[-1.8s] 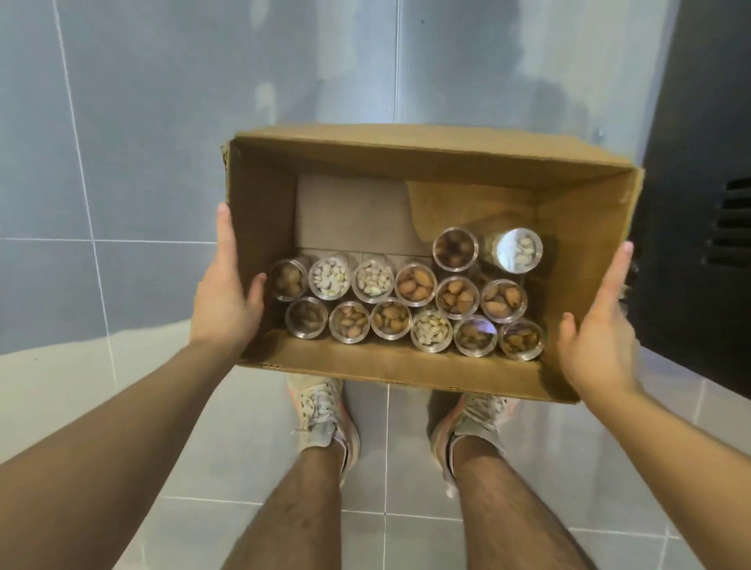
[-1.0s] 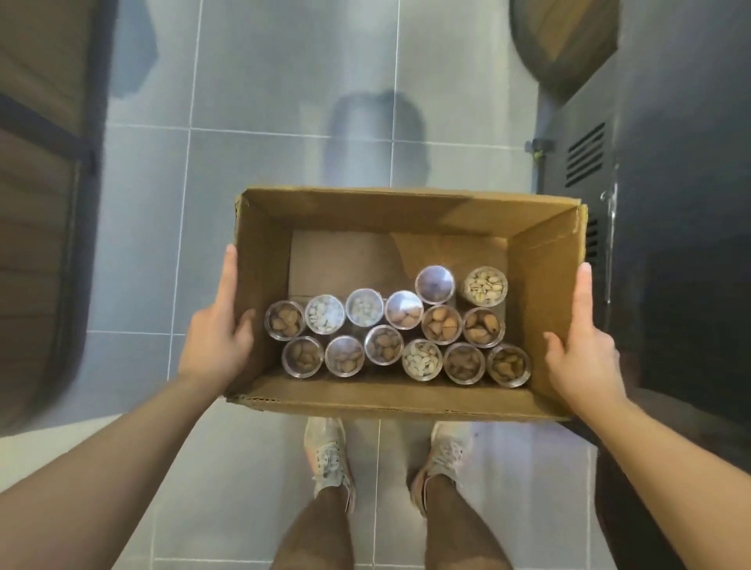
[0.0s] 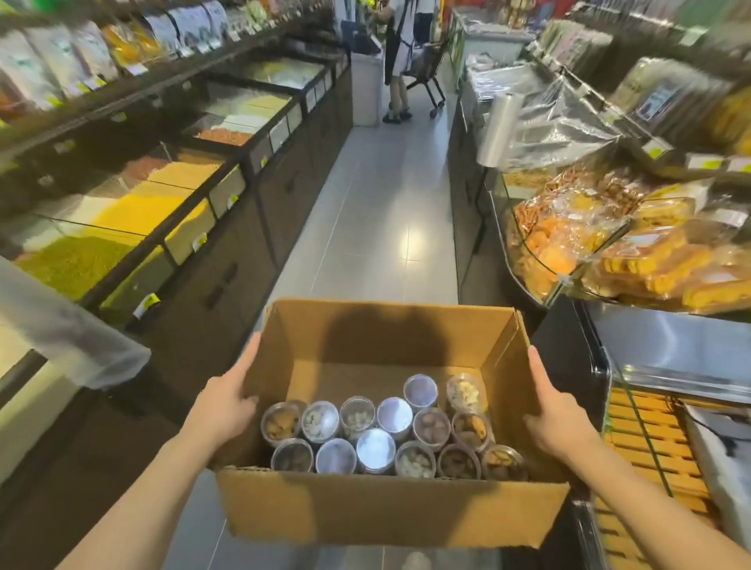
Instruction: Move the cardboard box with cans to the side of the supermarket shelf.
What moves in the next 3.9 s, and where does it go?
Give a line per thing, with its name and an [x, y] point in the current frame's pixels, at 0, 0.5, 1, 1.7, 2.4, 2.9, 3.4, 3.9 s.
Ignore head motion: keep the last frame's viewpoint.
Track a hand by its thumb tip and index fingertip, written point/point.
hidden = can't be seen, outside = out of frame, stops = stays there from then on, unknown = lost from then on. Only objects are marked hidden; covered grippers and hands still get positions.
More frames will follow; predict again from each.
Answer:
open cardboard box: [391, 421] [411, 304] [396, 212] [402, 140] [397, 102] [395, 84] [388, 75] [365, 80]
left hand: [255, 393]/[256, 327] [295, 295]/[293, 234] [309, 208]/[310, 159] [341, 144]/[337, 108] [351, 105]/[351, 77] [356, 88]/[355, 64] [355, 85]/[350, 64] [341, 91]/[331, 74]
right hand: [527, 417]/[538, 343] [516, 292]/[520, 231] [481, 216]/[485, 169] [458, 148]/[460, 109] [443, 109]/[445, 81] [430, 87]/[431, 64] [416, 68]/[410, 52] [388, 76]/[379, 60]

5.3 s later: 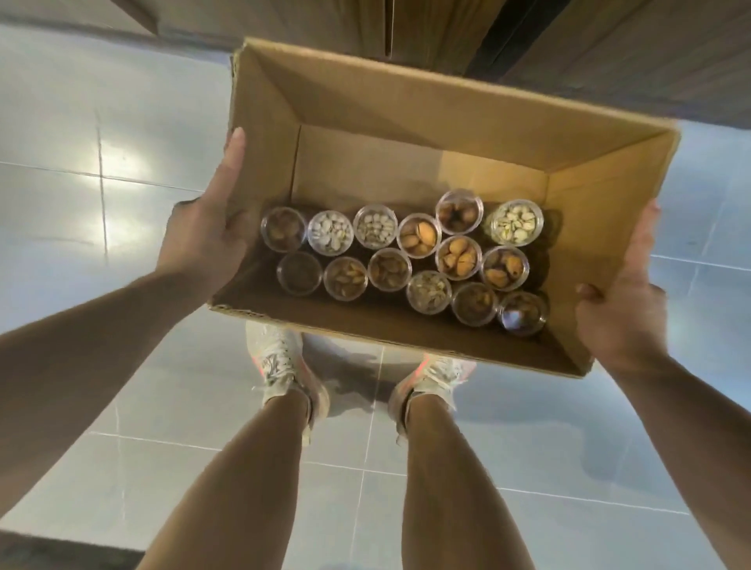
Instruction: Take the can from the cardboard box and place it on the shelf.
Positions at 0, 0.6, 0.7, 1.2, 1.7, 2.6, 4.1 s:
clear can of dark nuts: [459, 212] [459, 212] [459, 212] [459, 212] [451, 199] outside hidden
left hand: [247, 211]/[232, 129] [271, 222]/[256, 148] [274, 223]/[259, 146] [412, 229]/[403, 186] [403, 244]/[398, 213] [628, 85]/outside unknown
right hand: [590, 291]/[659, 207] [569, 267]/[625, 188] [562, 276]/[621, 187] [439, 200]/[454, 149] [432, 201]/[455, 182] outside unknown

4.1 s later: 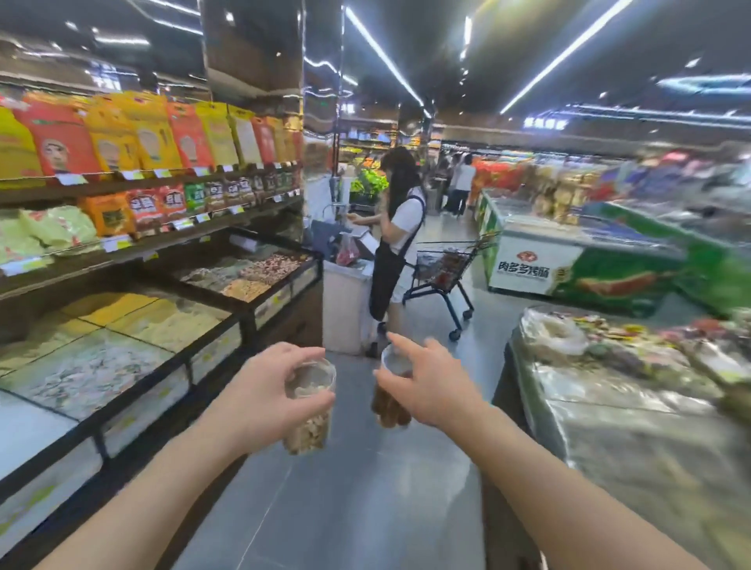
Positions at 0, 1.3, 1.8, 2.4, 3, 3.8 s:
clear can of pistachios: [309, 405] outside hidden hidden hidden hidden
left hand: [335, 394]/[329, 349] outside unknown

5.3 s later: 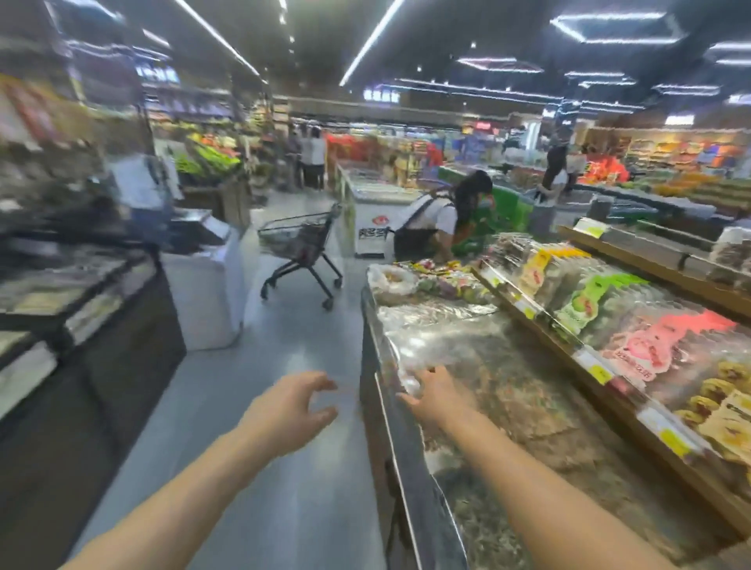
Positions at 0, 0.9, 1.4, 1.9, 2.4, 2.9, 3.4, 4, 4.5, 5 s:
clear can of brown nuts: hidden hidden outside outside outside outside outside outside [45, 454] [439, 498]
clear can of brown nuts: hidden hidden outside outside outside outside outside outside [141, 413] [560, 521]
left hand: [338, 409]/[336, 386] outside outside outside outside outside outside outside [71, 437]/[99, 393] [470, 494]/[483, 435]
right hand: [394, 396]/[410, 376] outside outside outside outside outside outside outside [157, 391]/[179, 343] [549, 478]/[566, 425]

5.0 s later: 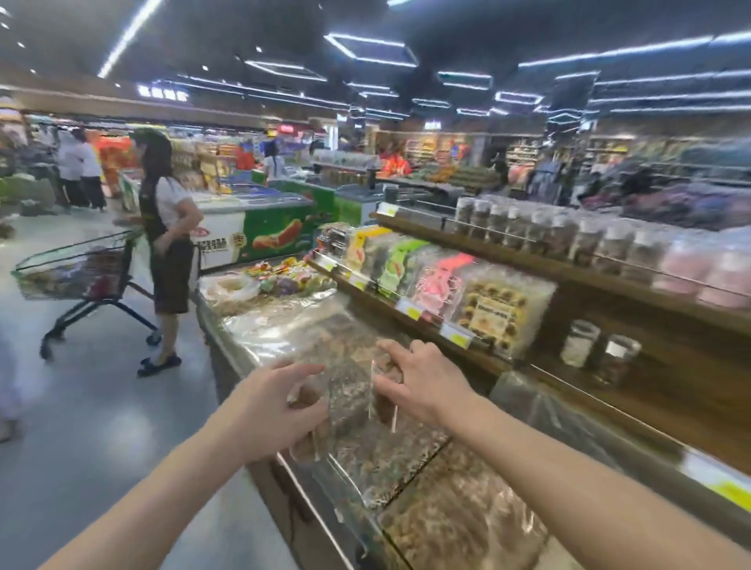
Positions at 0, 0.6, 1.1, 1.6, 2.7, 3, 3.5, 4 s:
clear can of brown nuts: [309, 417] [559, 379] [558, 339] [549, 338] [563, 343] [563, 349] [563, 349] hidden
clear can of brown nuts: [386, 390] [630, 399] [607, 353] [604, 363] [606, 369] [606, 369] [606, 369] hidden
left hand: [328, 400]/[329, 362] [582, 371]/[580, 347] [576, 328]/[581, 313] [566, 324]/[575, 311] [580, 317]/[584, 306] [554, 311]/[555, 300] [443, 338]/[440, 319] [234, 412]/[227, 382]
right hand: [377, 371]/[381, 337] [618, 376]/[624, 356] [601, 343]/[624, 334] [594, 349]/[622, 345] [610, 345]/[639, 332] [587, 333]/[612, 320] [465, 337]/[474, 318] [273, 379]/[286, 347]

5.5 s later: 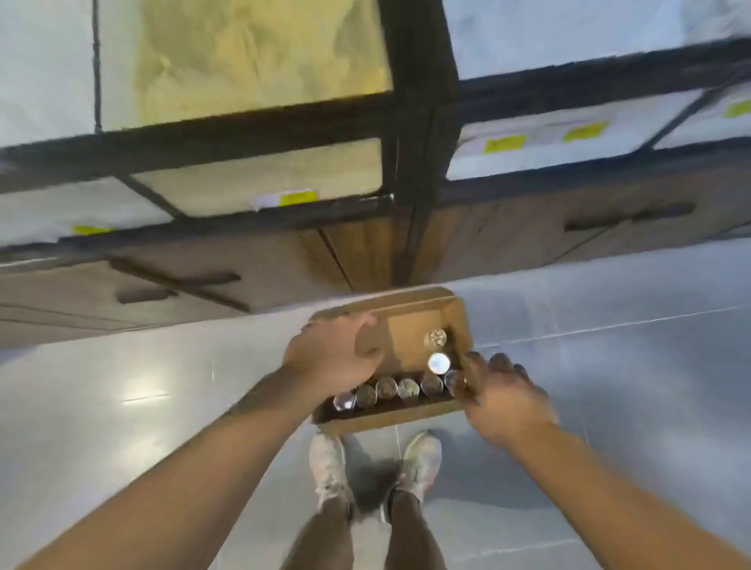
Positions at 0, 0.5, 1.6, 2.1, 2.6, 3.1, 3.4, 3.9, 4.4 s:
clear can of pistachios: hidden [353, 372] [359, 356] [409, 284] hidden hidden hidden hidden hidden
clear can of almonds: [386, 388] [386, 388] [399, 361] [495, 309] hidden hidden hidden hidden hidden
left hand: [384, 346]/[379, 319] [361, 377]/[355, 364] [367, 367]/[365, 344] [425, 305]/[441, 254] unknown
right hand: [455, 374]/[464, 353] [395, 397]/[402, 378] [396, 373]/[396, 349] [482, 323]/[487, 289] unknown

